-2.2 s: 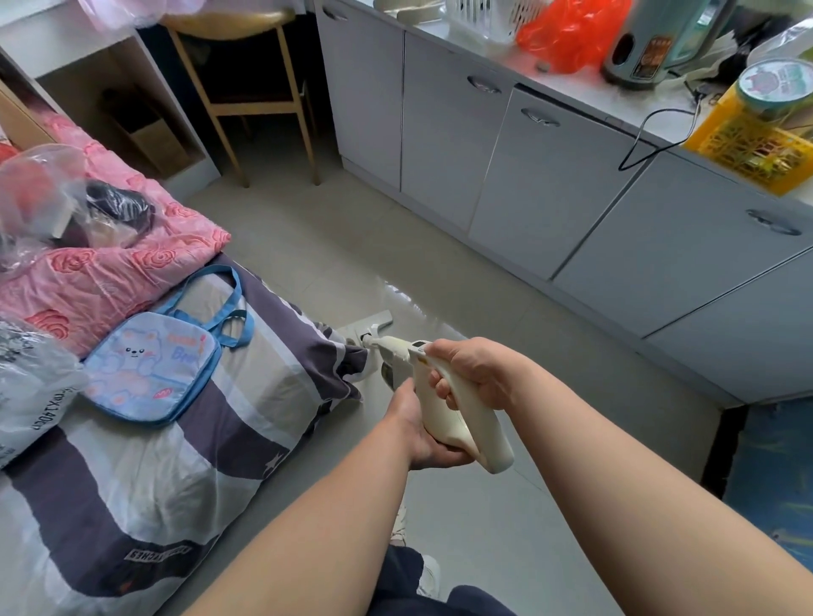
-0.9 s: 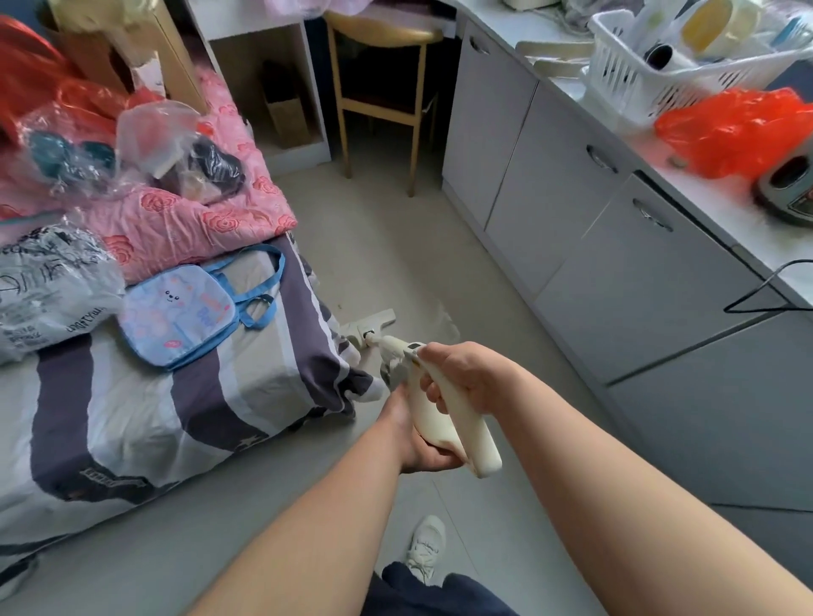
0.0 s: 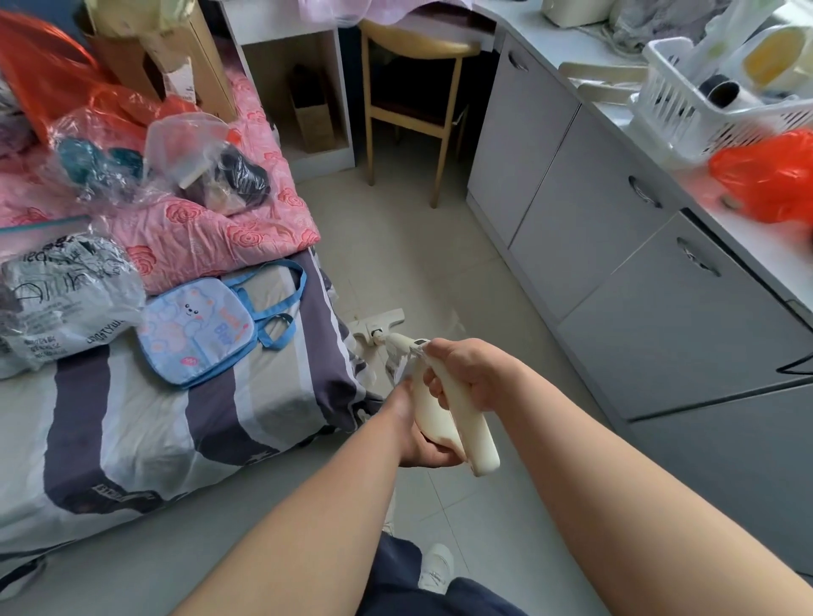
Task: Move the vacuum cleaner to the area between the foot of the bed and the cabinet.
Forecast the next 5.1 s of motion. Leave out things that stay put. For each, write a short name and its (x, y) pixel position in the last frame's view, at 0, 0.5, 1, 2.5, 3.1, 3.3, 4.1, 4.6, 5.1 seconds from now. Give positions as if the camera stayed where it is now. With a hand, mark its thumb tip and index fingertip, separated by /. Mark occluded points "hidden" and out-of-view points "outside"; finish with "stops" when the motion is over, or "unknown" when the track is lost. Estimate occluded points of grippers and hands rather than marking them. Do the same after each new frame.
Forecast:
cream stick vacuum cleaner: (418, 376) (394, 350) (401, 361) (493, 445) (478, 464) (465, 456) (400, 366) (374, 331) (373, 315)
left hand: (449, 386)/(456, 400) (423, 356)/(435, 371) (431, 364)/(442, 380) (532, 447)/(531, 459) (512, 459)/(525, 491) (501, 455)/(506, 477) (421, 359)/(443, 391) (397, 330)/(418, 356) (397, 315)/(416, 342)
right hand: (429, 357)/(425, 374) (403, 333)/(398, 347) (405, 339)/(406, 359) (501, 421)/(503, 440) (483, 438)/(484, 453) (472, 427)/(470, 440) (408, 341)/(407, 356) (380, 305)/(378, 321) (377, 292)/(374, 307)

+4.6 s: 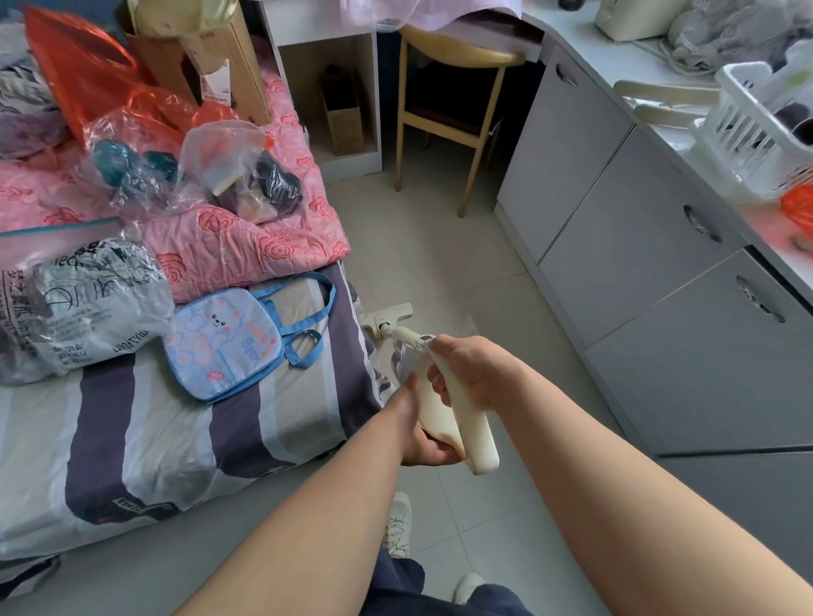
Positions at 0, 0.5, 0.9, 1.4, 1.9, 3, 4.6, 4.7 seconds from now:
cream stick vacuum cleaner: (420, 373) (419, 356) (447, 346) (517, 377) (569, 417) (506, 362) (422, 286) (423, 286)
left hand: (444, 373)/(463, 399) (446, 357)/(461, 383) (474, 342)/(490, 366) (547, 369)/(548, 383) (583, 415)/(608, 424) (517, 364)/(542, 377) (431, 290)/(452, 323) (433, 289)/(453, 322)
right hand: (430, 348)/(429, 368) (427, 334)/(425, 351) (454, 322)/(458, 340) (524, 356)/(528, 376) (577, 397)/(589, 422) (503, 336)/(520, 352) (431, 263)/(433, 264) (432, 262)/(433, 266)

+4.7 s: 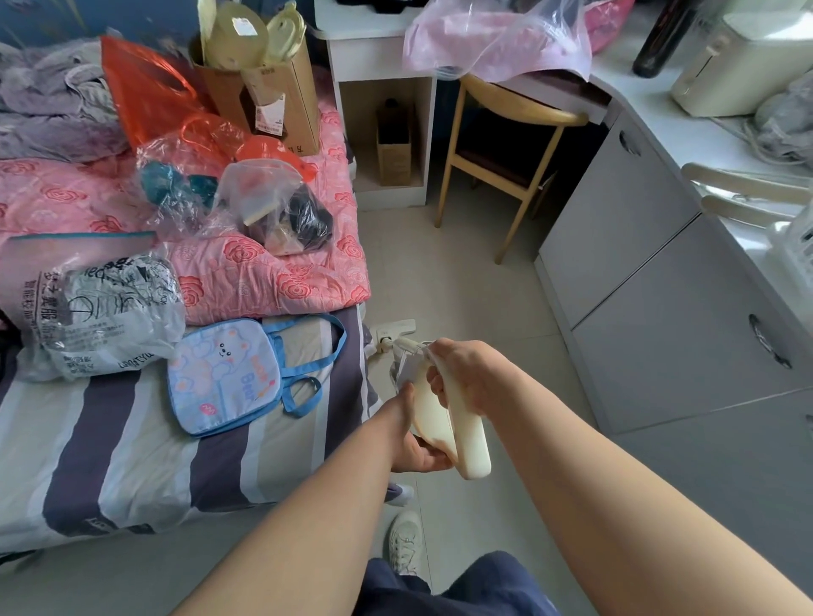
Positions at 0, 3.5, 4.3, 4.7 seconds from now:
cream stick vacuum cleaner: (420, 381) (408, 258) (423, 234) (424, 231)
right hand: (433, 361)/(430, 371) (412, 232)/(412, 236) (424, 211)/(428, 216) (426, 203)/(431, 210)

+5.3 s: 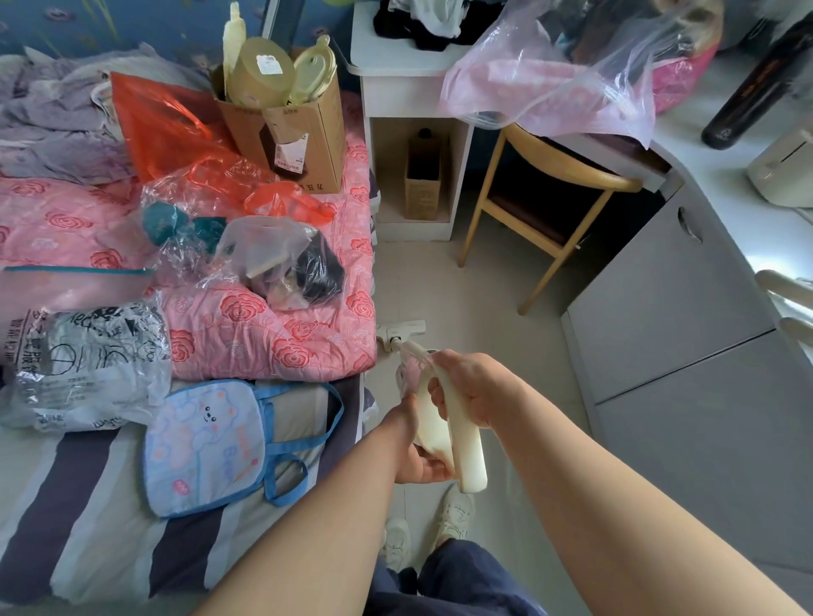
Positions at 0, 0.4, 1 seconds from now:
cream stick vacuum cleaner: (423, 391) (428, 435) (484, 543)
left hand: (425, 387)/(447, 429) (453, 451)/(463, 462) (506, 547)/(521, 573)
right hand: (429, 363)/(429, 383) (437, 409)/(437, 422) (488, 505)/(496, 537)

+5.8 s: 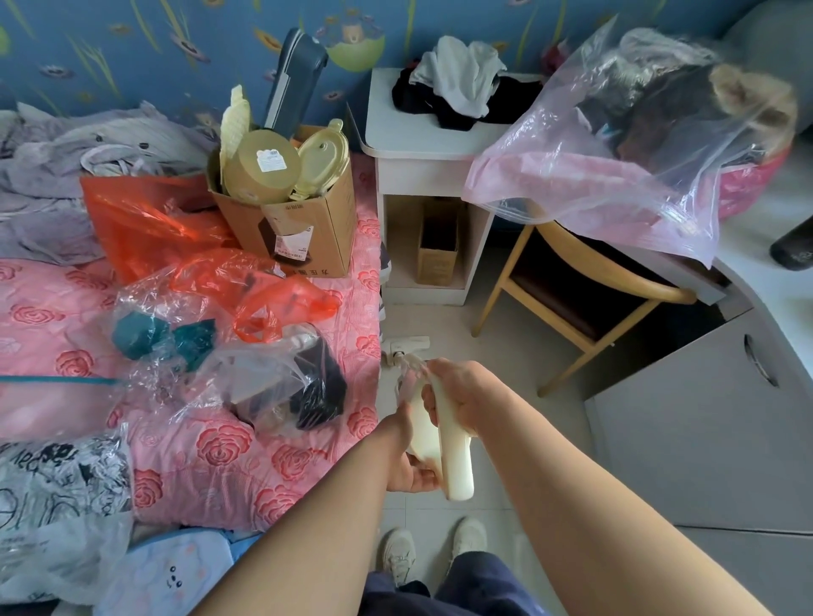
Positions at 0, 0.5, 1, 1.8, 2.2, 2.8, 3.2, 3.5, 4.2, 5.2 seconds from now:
cream stick vacuum cleaner: (417, 400) (428, 375) (444, 362) (453, 340) (454, 328) (430, 309) (423, 298) (416, 294) (430, 280) (416, 327)
right hand: (423, 365)/(425, 377) (439, 347)/(439, 357) (463, 327)/(458, 350) (467, 305)/(462, 324) (466, 295)/(462, 312) (445, 279)/(438, 292) (436, 266)/(430, 280) (430, 267)/(425, 278) (444, 254)/(438, 265) (429, 302)/(423, 311)

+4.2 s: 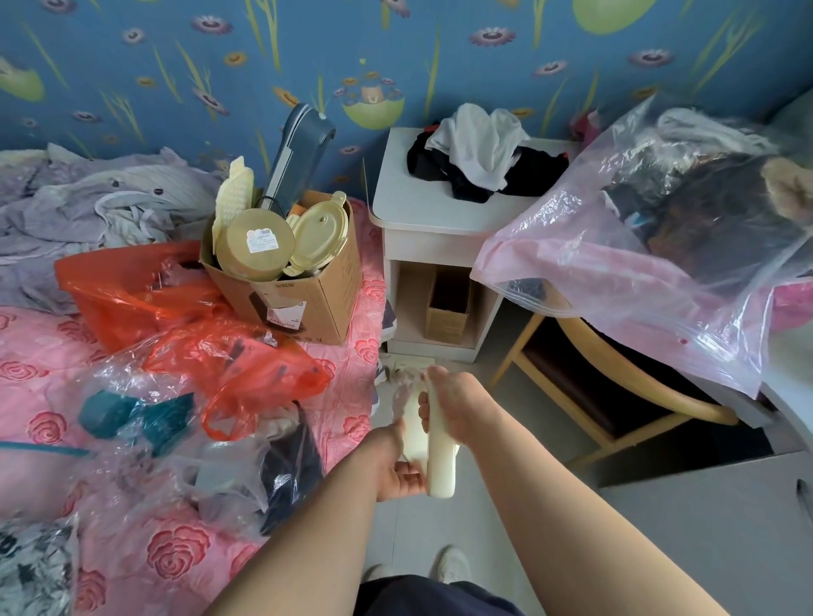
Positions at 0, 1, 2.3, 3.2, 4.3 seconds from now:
cream stick vacuum cleaner: (413, 405) (390, 466) (418, 481) (413, 444) outside
left hand: (416, 421)/(425, 448) (389, 476)/(399, 509) (426, 495)/(425, 525) (426, 453)/(426, 481) outside
right hand: (431, 379)/(422, 392) (406, 443)/(396, 457) (442, 453)/(430, 468) (430, 411)/(419, 431) outside

